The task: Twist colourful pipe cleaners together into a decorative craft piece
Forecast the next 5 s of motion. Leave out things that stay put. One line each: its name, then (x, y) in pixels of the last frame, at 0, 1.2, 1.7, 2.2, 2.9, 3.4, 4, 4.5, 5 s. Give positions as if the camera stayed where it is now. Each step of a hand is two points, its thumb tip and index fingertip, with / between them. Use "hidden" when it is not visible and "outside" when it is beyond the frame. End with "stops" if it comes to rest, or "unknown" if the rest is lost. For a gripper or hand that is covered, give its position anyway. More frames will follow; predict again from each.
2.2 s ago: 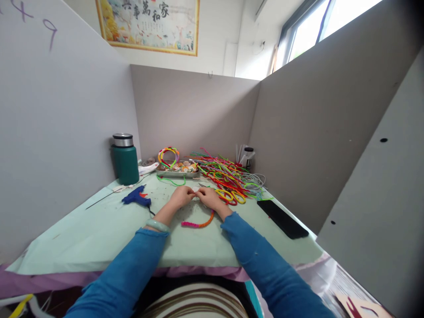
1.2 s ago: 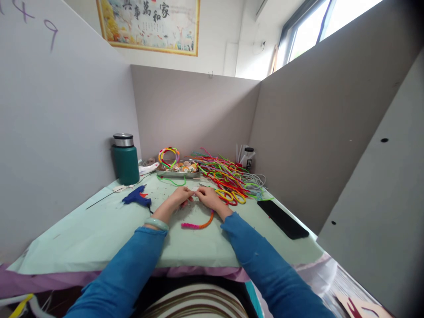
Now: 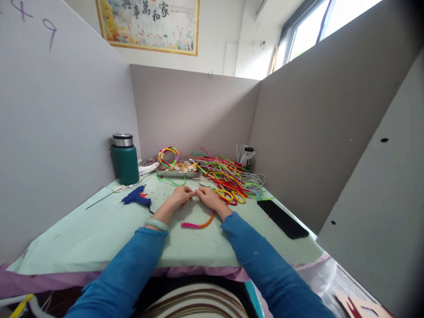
headband wrapped in multicoloured pipe cleaners: (213, 215) (213, 215) (213, 215) (212, 215) (212, 214) (206, 205) (208, 204) (204, 197) (203, 180)
left hand: (197, 193)/(193, 198) (197, 193)/(192, 200) (196, 195)/(193, 196) (196, 195)/(193, 200) (196, 192)/(191, 197) (187, 183)/(186, 186) (190, 184)/(188, 187) (184, 179)/(184, 183) (187, 181)/(185, 184)
right hand: (197, 191)/(198, 198) (197, 192)/(198, 198) (197, 191)/(199, 198) (197, 192)/(198, 198) (197, 190)/(198, 197) (200, 186)/(199, 191) (202, 185)/(201, 190) (202, 183)/(199, 189) (206, 182)/(203, 188)

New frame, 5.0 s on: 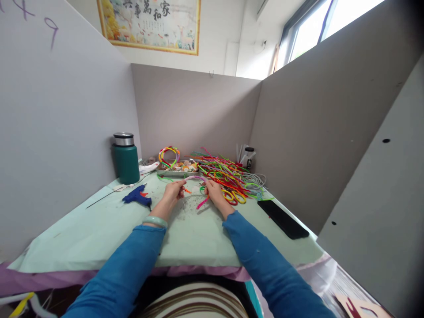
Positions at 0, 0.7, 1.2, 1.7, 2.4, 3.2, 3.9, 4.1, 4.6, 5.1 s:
headband wrapped in multicoloured pipe cleaners: (203, 179) (196, 170) (197, 166) (197, 168) (197, 173) (205, 184) (209, 190) (210, 191) (210, 198) (210, 202)
red pipe cleaner: hidden hidden hidden hidden hidden hidden (230, 175) (213, 180) (202, 176) (200, 172)
left hand: (187, 180)/(185, 183) (178, 176)/(177, 178) (182, 174)/(181, 176) (179, 178)/(179, 178) (181, 176)/(179, 181) (186, 180)/(183, 183) (191, 184)/(188, 186) (192, 184)/(189, 187) (193, 186)/(190, 190) (194, 188)/(191, 193)
right hand: (206, 181)/(203, 187) (199, 184)/(198, 189) (202, 181)/(201, 185) (203, 182)/(201, 185) (201, 182)/(201, 188) (224, 179)/(221, 181) (231, 177)/(229, 179) (212, 180)/(212, 183) (202, 186)/(202, 190) (205, 181)/(204, 185)

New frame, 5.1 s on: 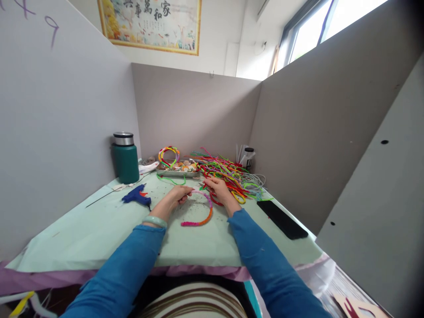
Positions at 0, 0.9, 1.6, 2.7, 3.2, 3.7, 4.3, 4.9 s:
headband wrapped in multicoloured pipe cleaners: (210, 202) (214, 210) (213, 209) (214, 209) stops
red pipe cleaner: (201, 172) hidden (183, 176) (183, 177) (183, 177) (182, 177) (183, 177) (180, 170)
left hand: (194, 188)/(191, 193) (201, 194)/(198, 194) (199, 194)/(196, 192) (199, 198)/(196, 194) (197, 194)/(196, 196) (197, 193)/(196, 197) (197, 196)/(196, 198) (198, 187)/(194, 191)

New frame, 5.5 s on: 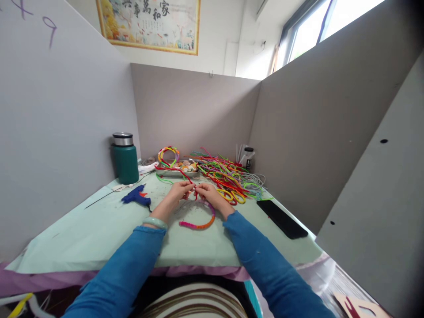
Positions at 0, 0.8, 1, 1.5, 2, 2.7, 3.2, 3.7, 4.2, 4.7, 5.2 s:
red pipe cleaner: (178, 170) (174, 170) (170, 178) (168, 177) (167, 177) (169, 180) (169, 180) (170, 178) (171, 176) (174, 178) (177, 181)
left hand: (198, 184)/(194, 189) (198, 186)/(193, 190) (199, 187)/(193, 192) (196, 187)/(191, 194) (191, 189)/(191, 194) (195, 188)/(194, 194) (194, 185)/(191, 192) (196, 184)/(192, 191) (189, 178)/(187, 182) (182, 174)/(181, 177) (173, 174)/(174, 175)

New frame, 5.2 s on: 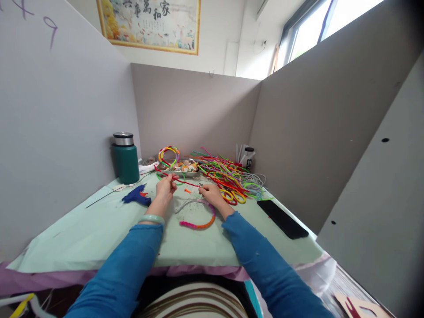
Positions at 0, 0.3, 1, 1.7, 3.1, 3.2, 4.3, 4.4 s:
red pipe cleaner: (177, 180) (177, 178) (179, 174) (177, 178) (173, 189) stops
left hand: (173, 174)/(174, 174) (172, 172)/(173, 172) (172, 171)/(173, 169) (194, 190)/(199, 188) stops

